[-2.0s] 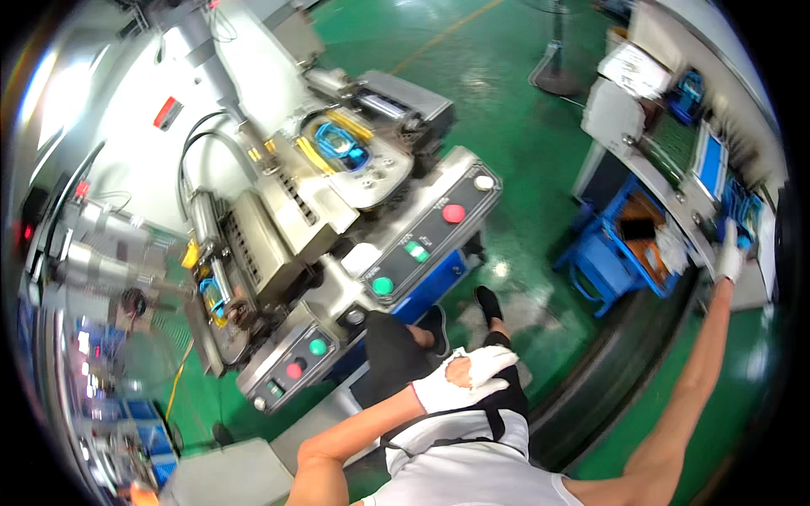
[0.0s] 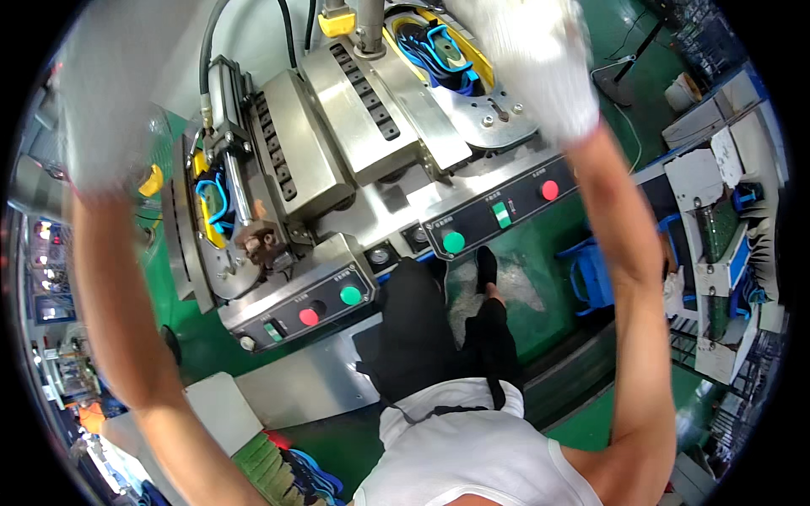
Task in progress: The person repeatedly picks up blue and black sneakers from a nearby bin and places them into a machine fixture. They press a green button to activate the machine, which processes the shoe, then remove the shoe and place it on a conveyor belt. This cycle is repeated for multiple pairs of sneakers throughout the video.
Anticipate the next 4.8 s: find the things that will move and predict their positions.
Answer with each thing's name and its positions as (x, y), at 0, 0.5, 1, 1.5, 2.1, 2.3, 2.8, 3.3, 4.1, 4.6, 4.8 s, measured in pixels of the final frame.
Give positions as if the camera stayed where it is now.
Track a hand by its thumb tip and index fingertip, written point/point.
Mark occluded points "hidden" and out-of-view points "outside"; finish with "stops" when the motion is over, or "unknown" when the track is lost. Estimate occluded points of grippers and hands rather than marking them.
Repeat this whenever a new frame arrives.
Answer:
blue and black sneaker: (214, 202) (214, 202) (214, 202) (214, 202) (214, 202) (214, 202) (214, 202) (214, 202) (214, 202) (214, 202) (228, 185)
blue and black sneaker: (311, 474) (311, 474) (311, 474) (311, 474) (311, 474) (311, 474) (311, 474) (300, 465) (307, 410) (381, 355) (429, 328)
left hand: (322, 62)/(339, 17) (419, 323)/(427, 317) (411, 312)/(431, 304) (373, 319)/(401, 299) (314, 362)/(356, 306) (314, 368)/(356, 311) (412, 366)/(356, 321) (306, 455)/(294, 456) (332, 422)/(306, 400) (216, 188)/(188, 179) (240, 165)/(206, 167)
right hand: outside (449, 279)/(450, 233) (389, 348)/(382, 328) (408, 347)/(405, 331) (407, 393)/(410, 381) (410, 399)/(415, 391) (419, 389)/(413, 377) (414, 349)/(412, 344) (353, 369)/(350, 372) (457, 362)/(410, 314) (496, 317)/(451, 304)

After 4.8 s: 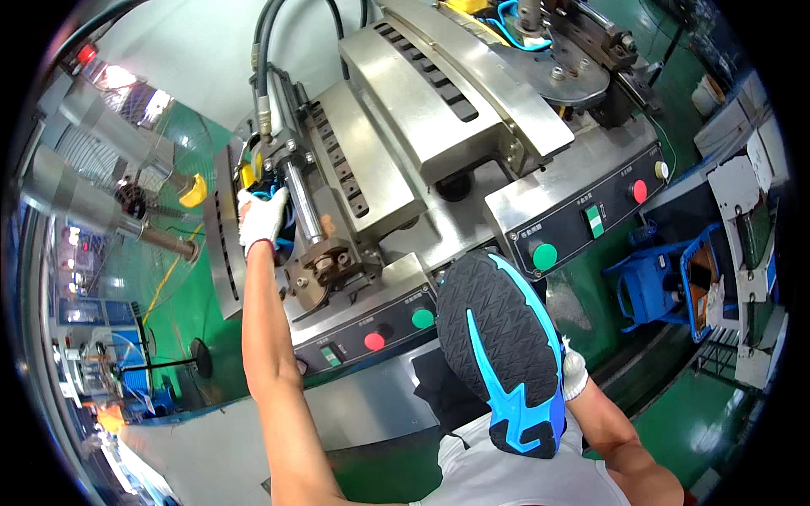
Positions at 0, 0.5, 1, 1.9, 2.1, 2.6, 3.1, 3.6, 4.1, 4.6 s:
blue and black sneaker: (273, 209) (199, 245) (329, 426) (339, 416) (342, 425) (356, 423) (458, 392) (649, 401) (775, 263) (774, 230)
blue and black sneaker: (502, 352) (510, 345) (281, 245) (283, 195) (230, 179) stops
left hand: (282, 188)/(243, 190) (188, 264)/(165, 260) (337, 437)/(316, 438) (359, 433)/(337, 431) (356, 437)/(334, 437) (350, 429)/(344, 424) (450, 390)/(442, 384) (664, 384)/(671, 372) (606, 404)/(622, 380) (531, 380)/(527, 360)
right hand: (567, 334)/(519, 326) (569, 355)/(536, 318) (304, 231)/(307, 199) (251, 199)/(270, 166) (291, 346)/(257, 302) (425, 369)/(411, 330) (473, 427)/(470, 376) (604, 424)/(628, 380) (765, 259)/(767, 273) (770, 216)/(774, 226)

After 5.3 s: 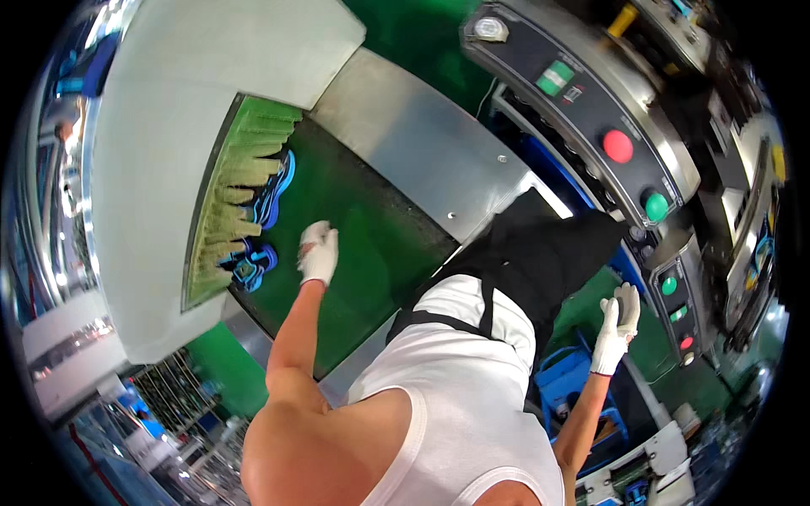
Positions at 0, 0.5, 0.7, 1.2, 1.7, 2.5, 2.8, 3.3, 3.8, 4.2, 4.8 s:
blue and black sneaker: (763, 253) (763, 253) (763, 253) (763, 253) (763, 253) (754, 240) (753, 228) (768, 335) (575, 271) stops
blue and black sneaker: (253, 266) (259, 267) (263, 262) (381, 214) (571, 249) (626, 375) (611, 354) (651, 382) (772, 286) (752, 230) (756, 230)
left hand: (333, 231)/(325, 224) (236, 263)/(237, 270) (241, 262)/(245, 270) (361, 218)/(352, 206) (518, 233)/(532, 224) (767, 240)/(773, 205) (772, 226)/(777, 216) unknown
right hand: (614, 301)/(634, 287) (628, 293)/(646, 271) (624, 307)/(643, 289) (575, 300)/(596, 276) (503, 233)/(522, 218) (587, 387)/(586, 364) (571, 369)/(565, 353) (611, 392)/(603, 395) (775, 303)/(766, 309) (763, 211)/(764, 218) (758, 218)/(756, 225)

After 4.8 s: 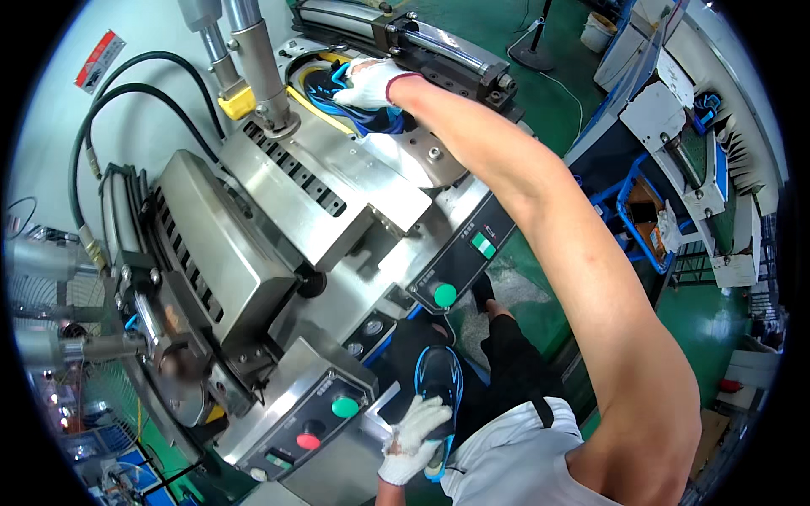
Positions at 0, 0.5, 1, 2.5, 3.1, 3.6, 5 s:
blue and black sneaker: (438, 402) (449, 414) (499, 433) (735, 184) hidden hidden hidden
blue and black sneaker: (133, 324) (133, 324) (133, 324) (133, 324) (133, 324) (133, 324) (200, 329)
blue and black sneaker: (354, 99) (350, 74) stops
blue and black sneaker: outside outside outside outside outside outside (484, 381)
left hand: (446, 436)/(449, 414) (448, 430)/(453, 408) (490, 412)/(490, 390) (503, 391)/(500, 372) outside outside (188, 297)/(164, 300)
right hand: (338, 101)/(353, 89) (413, 323)/(398, 276) (529, 423)/(536, 356) (725, 196)/(719, 216) (541, 306)/(539, 281) (559, 293)/(556, 269) (538, 402)/(486, 363)

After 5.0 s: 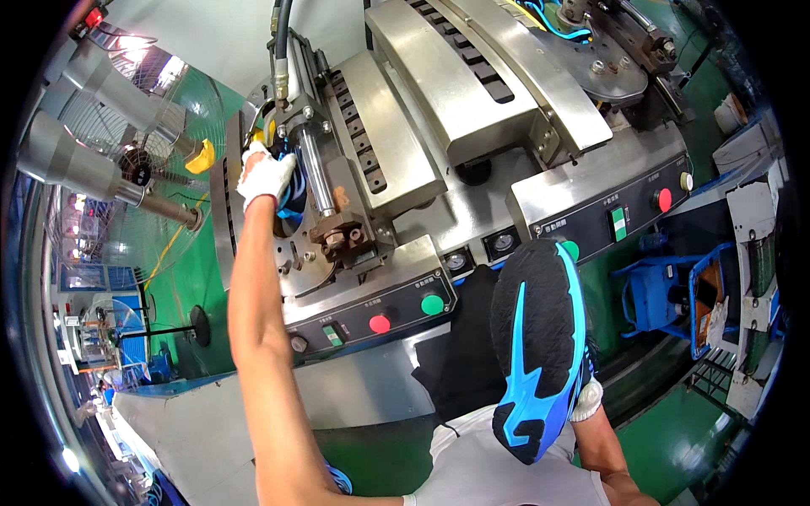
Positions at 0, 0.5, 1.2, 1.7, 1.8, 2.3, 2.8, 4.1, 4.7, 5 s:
blue and black sneaker: (289, 190) (215, 288) (325, 395) (324, 398) (323, 398) (340, 404) (458, 406) (778, 237) hidden hidden
blue and black sneaker: (542, 348) (508, 319) (283, 161) (303, 161) (286, 174) (248, 185) stops
left hand: (292, 156)/(262, 150) (217, 316)/(180, 306) (352, 411)/(331, 407) (349, 413)/(329, 409) (342, 406)/(321, 403) (341, 406)/(332, 398) (436, 388)/(431, 380) (529, 382)/(531, 359) (474, 392)/(466, 378) (382, 446)/(380, 443)
right hand: (579, 388)/(549, 334) (550, 379)/(534, 325) (267, 147)/(278, 137) (278, 166)/(300, 141) (259, 180)/(286, 153) (430, 320)/(407, 291) (481, 439)/(484, 375) (775, 228)/(779, 249) (676, 281)/(683, 268) (459, 413)/(444, 390)

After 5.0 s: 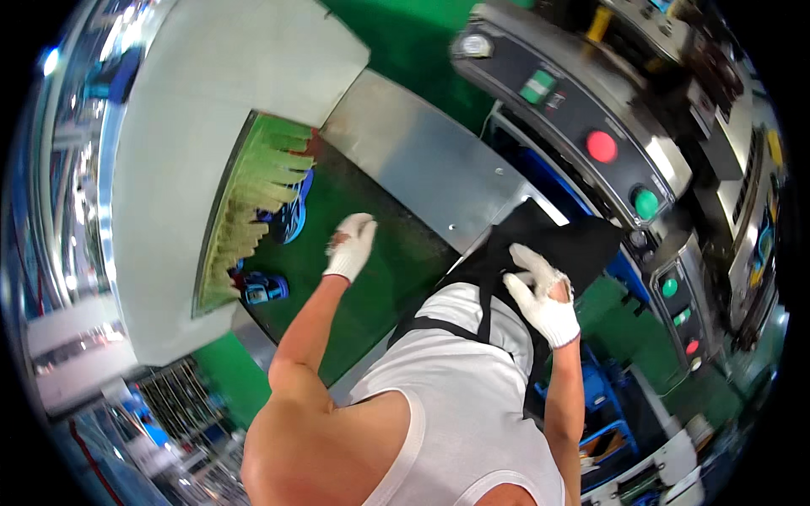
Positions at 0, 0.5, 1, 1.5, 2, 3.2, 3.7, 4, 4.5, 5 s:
blue and black sneaker: (762, 249) (762, 249) (762, 249) (762, 249) (762, 249) (762, 249) (746, 214) (764, 224) (676, 346) (568, 283)
blue and black sneaker: (262, 288) (268, 283) (283, 269) (348, 245) (560, 240) (662, 395) (667, 393) (675, 404) (677, 419) hidden
left hand: (370, 225)/(369, 220) (258, 284)/(245, 291) (274, 276)/(272, 280) (323, 241)/(317, 236) (497, 238)/(506, 213) (759, 258)/(769, 222) (766, 204)/(772, 195) unknown
right hand: (510, 282)/(518, 252) (435, 230)/(441, 199) (438, 233)/(444, 204) (409, 228)/(424, 219) (482, 235)/(498, 217) (594, 400)/(608, 373) (608, 402)/(612, 380) (614, 412)/(619, 384) (630, 413)/(639, 409) unknown

